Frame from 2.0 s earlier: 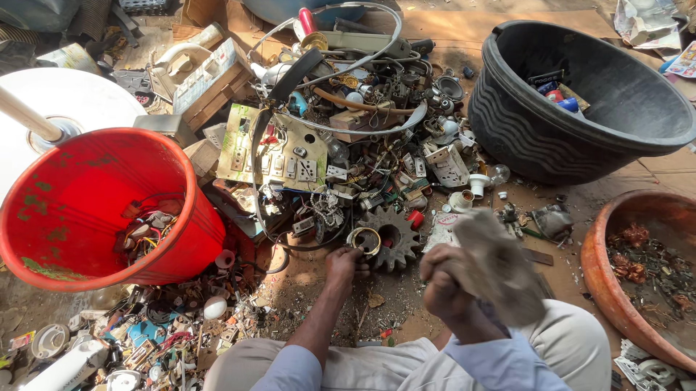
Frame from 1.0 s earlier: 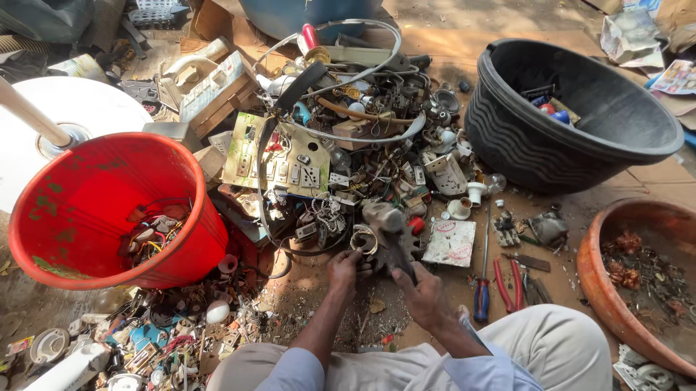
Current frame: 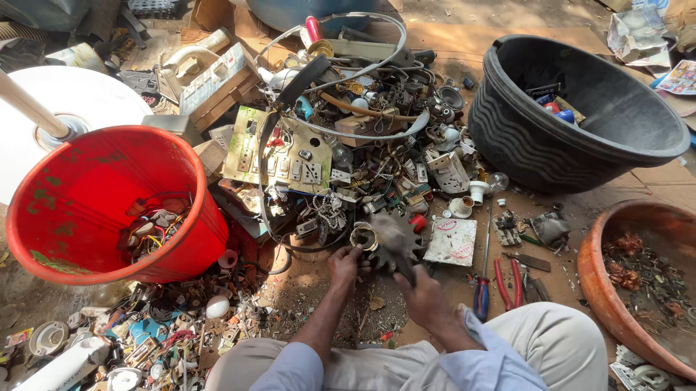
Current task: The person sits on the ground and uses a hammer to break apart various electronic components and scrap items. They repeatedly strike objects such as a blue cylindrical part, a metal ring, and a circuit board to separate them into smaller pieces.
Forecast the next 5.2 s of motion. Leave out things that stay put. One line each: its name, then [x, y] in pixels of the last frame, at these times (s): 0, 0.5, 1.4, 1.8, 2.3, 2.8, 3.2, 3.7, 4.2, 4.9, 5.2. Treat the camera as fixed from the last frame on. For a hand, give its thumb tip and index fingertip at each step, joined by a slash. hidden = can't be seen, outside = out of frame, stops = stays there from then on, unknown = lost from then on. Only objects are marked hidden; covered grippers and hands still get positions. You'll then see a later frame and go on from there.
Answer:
metal-handled hammer: [399, 252] [403, 270] [397, 276] stops
metal ring: [363, 237] [355, 238] [456, 209] [549, 89] [549, 89] [549, 89] [549, 89] hidden hidden hidden hidden
white bead necklace: [326, 207] [326, 207] [326, 207] [326, 207] [326, 207] [326, 207] [326, 207] [318, 216] [345, 191] [356, 292] [359, 289]
bent metal wire: hidden hidden hidden hidden hidden hidden hidden hidden [374, 178] [352, 270] [358, 317]
left hand: [359, 246]/[360, 249] [345, 247]/[345, 246] [324, 292]/[315, 283] [347, 283]/[332, 271] [330, 283]/[316, 276] [356, 295]/[341, 278] [337, 293]/[323, 280] [322, 271]/[311, 262] [329, 266]/[321, 257] [340, 273]/[344, 264] [347, 276]/[348, 266]
right hand: [396, 274]/[408, 277] [404, 275]/[396, 290] [489, 200]/[473, 199] [422, 190]/[434, 179] [438, 217]/[443, 207] [470, 189]/[463, 182] [424, 223]/[426, 210] [321, 232]/[325, 224] [391, 170]/[385, 174] [385, 281]/[376, 274] [365, 280]/[365, 271]

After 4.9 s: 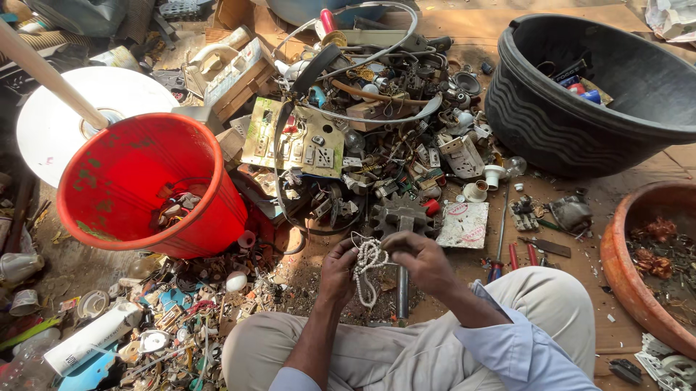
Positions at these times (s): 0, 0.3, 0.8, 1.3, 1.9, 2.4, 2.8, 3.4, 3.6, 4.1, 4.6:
white bead necklace: [368, 264] [371, 262] [315, 260] [368, 247] [373, 252] [378, 257] [368, 253] [345, 298] [346, 299] [347, 267] [339, 260]
bent metal wire: [364, 243] [370, 288] [418, 216] [606, 65] hidden hidden hidden hidden hidden hidden hidden
left hand: [354, 248]/[358, 240] [360, 250]/[362, 241] [299, 249]/[294, 242] [359, 250]/[349, 234] [356, 243]/[363, 237] [359, 245]/[362, 241] [360, 246]/[364, 237] [340, 241]/[340, 257] [327, 244]/[329, 256] [314, 227]/[329, 252] [333, 229]/[333, 232]
right hand: [395, 253]/[386, 246] [377, 254]/[377, 246] [441, 206]/[433, 204] [520, 131]/[516, 128] [377, 246]/[375, 240] [391, 231]/[386, 238] [374, 254]/[368, 254] [352, 283]/[351, 293] [350, 292]/[352, 306] [361, 272]/[363, 258] [352, 269]/[349, 272]

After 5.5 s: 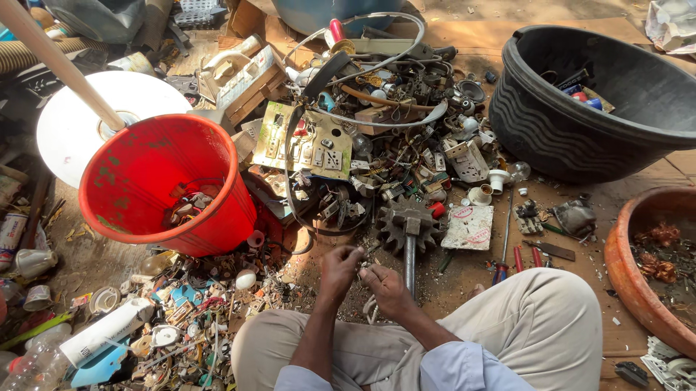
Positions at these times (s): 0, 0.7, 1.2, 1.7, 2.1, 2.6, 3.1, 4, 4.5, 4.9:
white bead necklace: [368, 285] [366, 286] [361, 265] [375, 264] [389, 263] [359, 252] [408, 240] [275, 290] stops
socket box with green ends: hidden hidden hidden hidden hidden hidden hidden [428, 182] [442, 166] [427, 166]
left hand: [362, 243]/[364, 251] [343, 239]/[349, 252] [346, 242]/[350, 255] [339, 239]/[343, 255] [320, 238]/[327, 260] [343, 244]/[355, 248] [358, 237]/[367, 240] [369, 242]/[359, 240] [371, 240]/[360, 237] [371, 238]/[362, 235]
right hand: [365, 269]/[368, 284] [370, 258]/[369, 267] [368, 252]/[365, 269] [362, 273]/[364, 292] [422, 219]/[410, 233] [355, 252]/[358, 240] [413, 234]/[413, 232] [420, 191]/[447, 166] [462, 147]/[475, 154] [470, 161]/[459, 169]

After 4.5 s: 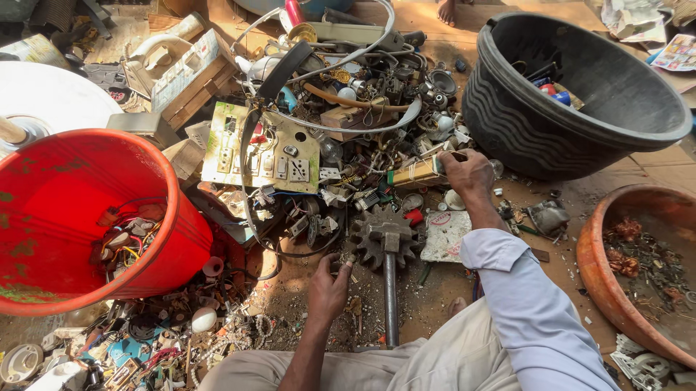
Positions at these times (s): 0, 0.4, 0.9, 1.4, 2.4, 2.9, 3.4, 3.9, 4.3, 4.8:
socket box with green ends: [419, 173] [404, 175] [302, 131] [199, 104] stops
small gold and pearl ornament: hidden hidden hidden hidden hidden [381, 189] [368, 283] [368, 282] [371, 277] [340, 282]
left hand: [348, 264]/[336, 257] [348, 262]/[338, 256] [353, 272]/[342, 262] [357, 273]/[344, 259] [356, 275]/[344, 265] [358, 273]/[346, 264] [373, 288]/[372, 269] [358, 282]/[362, 278] [358, 265]/[369, 283] [263, 256]/[277, 277]
right hand: [442, 156]/[455, 162] [453, 175]/[440, 183] [343, 149]/[320, 158] [372, 199]/[372, 195] [412, 186]/[422, 176] [379, 193]/[383, 193] [370, 287]/[374, 281] [379, 289]/[386, 279] [390, 267]/[381, 274] [467, 308]/[465, 329]

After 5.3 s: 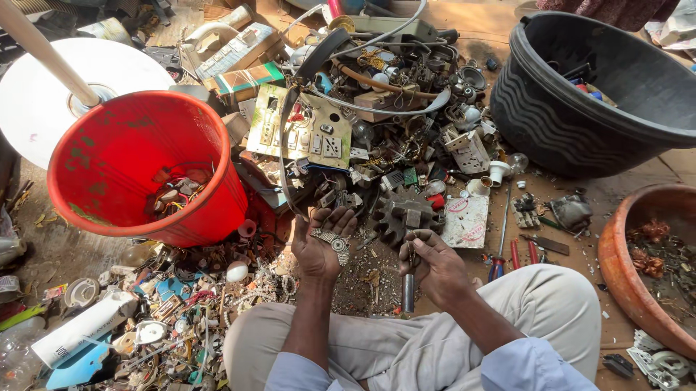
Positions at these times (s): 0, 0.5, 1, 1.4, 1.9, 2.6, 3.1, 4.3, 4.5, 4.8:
small gold and pearl ornament: [335, 244] [372, 256] [358, 243] [371, 252] [386, 265] [393, 255] [395, 253] hidden hidden [374, 249]
left hand: [297, 215]/[326, 214] [364, 244]/[365, 223] [330, 213]/[364, 214] [370, 228]/[394, 224] [386, 244]/[391, 241] [389, 255]/[391, 247] [393, 261]/[395, 256] [409, 305]/[410, 308] [376, 265]/[386, 265] [358, 239]/[377, 234]
right hand: [420, 240]/[410, 237] [380, 250]/[379, 249] [378, 261]/[369, 252] [409, 229]/[400, 216] [435, 206]/[430, 193] [398, 257]/[397, 254] [401, 249]/[403, 250] [519, 258]/[530, 262] [599, 167]/[586, 175] [491, 190]/[488, 179]

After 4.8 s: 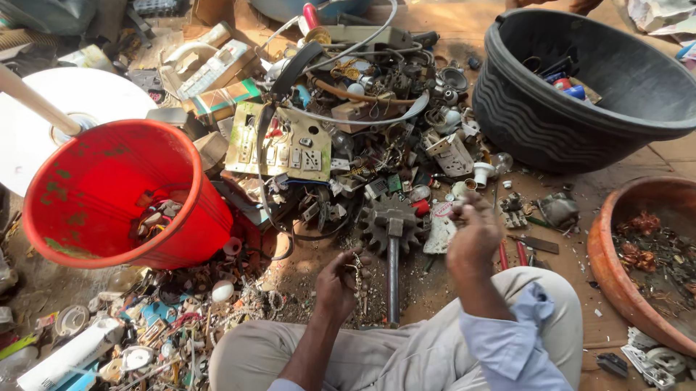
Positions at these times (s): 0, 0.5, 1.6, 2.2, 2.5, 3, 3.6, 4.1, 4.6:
small gold and pearl ornament: [357, 268] [372, 275] hidden hidden hidden hidden hidden hidden hidden
white necklace with red and gold beads: hidden hidden hidden hidden hidden [400, 167] [430, 197] [390, 252] [374, 242]
left hand: [340, 259]/[360, 253] [360, 267]/[364, 252] [323, 248]/[326, 245] [329, 248]/[333, 244] [337, 248]/[336, 243] [341, 251]/[338, 247] [340, 250]/[341, 247] [342, 257]/[343, 249] [307, 254]/[305, 246]
right hand: [470, 205]/[467, 194] [382, 255]/[367, 261] [370, 275]/[372, 275] [394, 218]/[399, 223] [432, 173]/[436, 157] [407, 158]/[408, 162] [474, 179]/[455, 178] [426, 233]/[395, 233] [403, 250]/[401, 233]

